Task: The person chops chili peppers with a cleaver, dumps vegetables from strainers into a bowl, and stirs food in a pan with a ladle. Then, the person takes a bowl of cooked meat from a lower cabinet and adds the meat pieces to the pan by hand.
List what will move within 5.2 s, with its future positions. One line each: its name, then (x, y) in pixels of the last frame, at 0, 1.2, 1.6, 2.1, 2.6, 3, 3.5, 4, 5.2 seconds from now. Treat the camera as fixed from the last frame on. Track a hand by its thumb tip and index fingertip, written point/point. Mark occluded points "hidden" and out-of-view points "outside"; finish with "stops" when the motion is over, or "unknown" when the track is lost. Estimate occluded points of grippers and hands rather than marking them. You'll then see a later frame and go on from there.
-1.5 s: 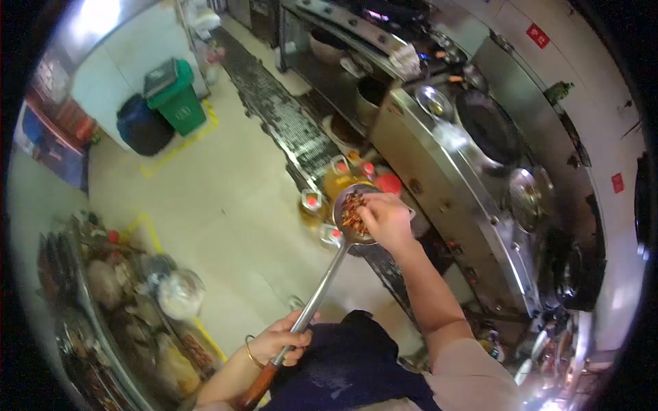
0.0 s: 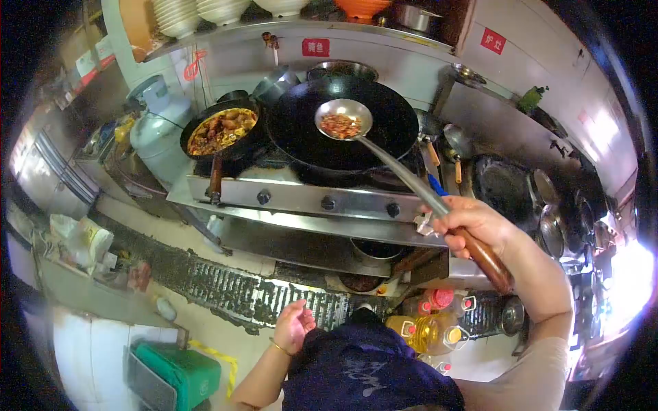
long steel ladle with wooden handle: (401, 173) (391, 136) (392, 145) (390, 142) (393, 143) (389, 143) (389, 142) (390, 134) (386, 138)
left hand: (300, 308)/(303, 302) (330, 209)/(325, 213) (325, 227)/(325, 226) (318, 239)/(319, 238) (319, 239)/(319, 238) (330, 210)/(323, 212) (331, 206)/(326, 212) (329, 206)/(324, 212) (322, 213)/(319, 217)
right hand: (442, 224)/(428, 212) (434, 162)/(425, 161) (440, 165)/(427, 167) (430, 167)/(423, 167) (430, 169)/(425, 169) (438, 163)/(422, 165) (436, 163)/(419, 166) (436, 158)/(420, 159) (431, 160)/(416, 161)

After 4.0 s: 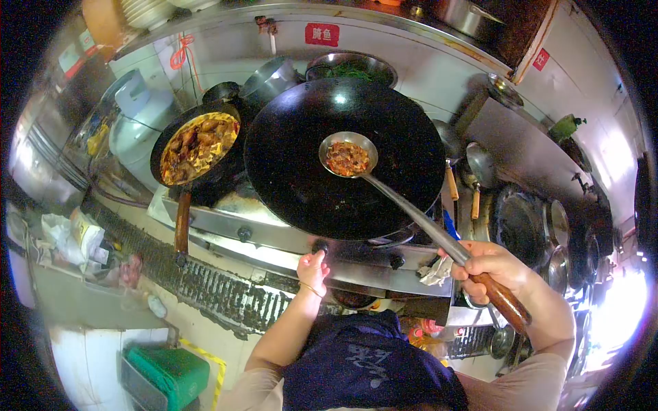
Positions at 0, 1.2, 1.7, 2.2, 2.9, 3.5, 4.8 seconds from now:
long steel ladle with wooden handle: (411, 210) (405, 214) (392, 209) (384, 215) (409, 220) stops
left hand: (322, 251)/(315, 257) (312, 260)/(309, 264) (258, 331)/(258, 331) (270, 323)/(270, 323) (271, 328)/(272, 331) (275, 328)/(276, 332) (282, 327)/(281, 328)
right hand: (469, 270)/(446, 253) (460, 273)/(439, 255) (448, 271)/(426, 256) (451, 277)/(429, 260) (462, 284)/(438, 265) (463, 271)/(448, 259) (456, 270)/(441, 259)

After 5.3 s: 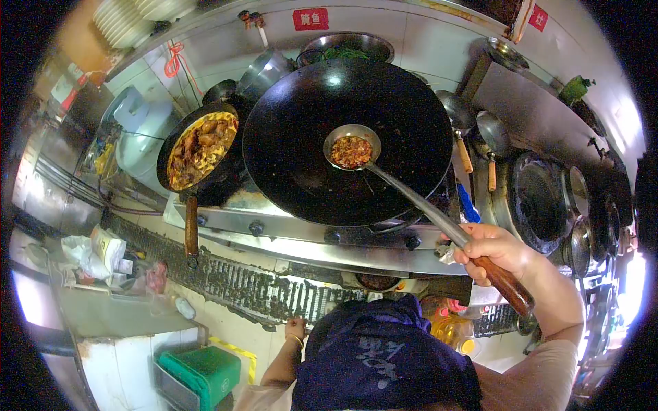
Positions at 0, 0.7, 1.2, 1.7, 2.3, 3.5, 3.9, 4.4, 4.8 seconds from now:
long steel ladle with wooden handle: (415, 198) (415, 198) (415, 198) (413, 198) (413, 199) (412, 197) (413, 198) (418, 181) (435, 181)
left hand: (302, 318)/(302, 320) (303, 314)/(303, 318) (302, 314)/(303, 316) (303, 316)/(304, 317) (303, 315)/(303, 318) (305, 316)/(305, 318) (304, 314)/(304, 317) (312, 296)/(309, 295) (334, 241)/(330, 245)
right hand: (466, 252)/(447, 238) (464, 250)/(450, 238) (464, 252)/(447, 238) (465, 253)/(446, 238) (465, 254)/(446, 238) (464, 254)/(448, 238) (465, 255)/(451, 239) (483, 245)/(459, 226) (491, 248)/(469, 228)

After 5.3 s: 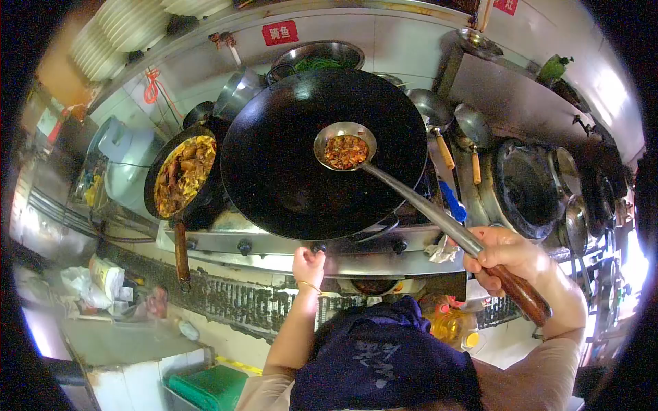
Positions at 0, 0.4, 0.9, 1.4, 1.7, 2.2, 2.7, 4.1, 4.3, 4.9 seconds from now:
long steel ladle with wooden handle: (416, 198) (419, 192) (295, 243) (165, 352) (152, 346) (161, 328) (394, 360) (515, 273) (497, 261) (492, 247)
left hand: (320, 251)/(312, 253) (320, 268)/(310, 264) (294, 335)/(295, 337) (263, 329)/(265, 331) (263, 328)/(263, 330) (265, 333)/(264, 335) (278, 320)/(278, 323) (449, 312)/(447, 295) (430, 296)/(430, 275) (420, 264)/(422, 247)
right hand: (484, 261)/(456, 244) (484, 258)/(453, 241) (432, 277)/(415, 261) (373, 338)/(364, 304) (353, 361)/(353, 317) (360, 355)/(354, 316) (490, 358)/(471, 314) (502, 297)/(504, 293) (511, 286)/(512, 282) (512, 287)/(515, 279)

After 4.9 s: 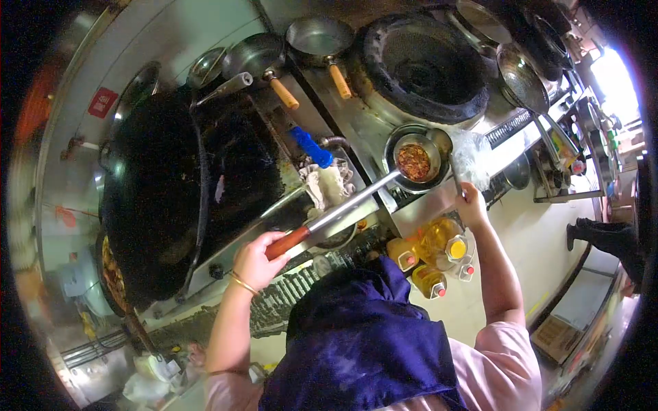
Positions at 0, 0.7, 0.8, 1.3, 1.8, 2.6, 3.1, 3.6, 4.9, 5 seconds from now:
long steel ladle with wooden handle: (355, 201) (349, 181) (355, 177) (339, 168) (352, 180) (248, 302) hidden hidden hidden hidden
small all-metal ladle: (450, 164) (469, 167) (466, 171) (468, 182) (469, 184) (135, 193) (104, 309) (110, 287) (103, 301) (109, 298)
left hand: (287, 255)/(280, 234) (275, 201)/(269, 188) (275, 193)/(270, 180) (273, 187)/(271, 170) (281, 188)/(278, 173) (227, 330)/(229, 322) (138, 339)/(138, 332) (139, 343)/(142, 334) stops
right hand: (459, 196)/(459, 184) (470, 204)/(469, 194) (466, 209)/(466, 200) (466, 223)/(465, 211) (467, 227)/(465, 215) (210, 282)/(199, 230) (105, 316)/(103, 308) (116, 294)/(114, 286) (104, 320)/(100, 311) (111, 313)/(107, 305)

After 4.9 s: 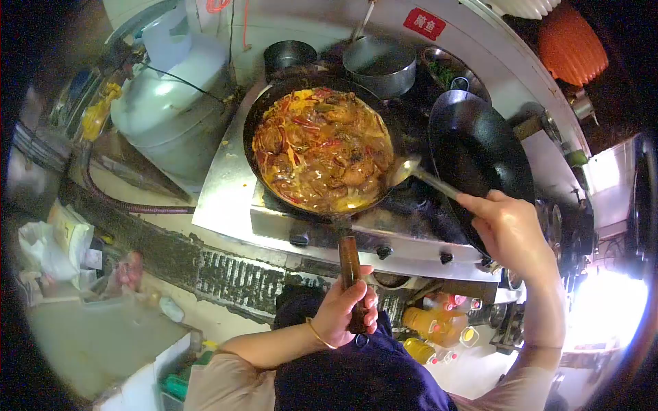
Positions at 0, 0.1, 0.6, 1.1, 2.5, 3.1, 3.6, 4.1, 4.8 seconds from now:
small all-metal ladle: (427, 177) (404, 179) (382, 137) (279, 152) (379, 165) (363, 88) (310, 131) (425, 164) (377, 138)
right hand: (480, 221)/(463, 197) (462, 216)/(445, 195) (425, 174)/(414, 155) (340, 185)/(320, 164) (419, 206)/(409, 186) (398, 120)/(389, 108) (370, 166)/(352, 145) (486, 213)/(470, 189) (420, 173)/(409, 154)

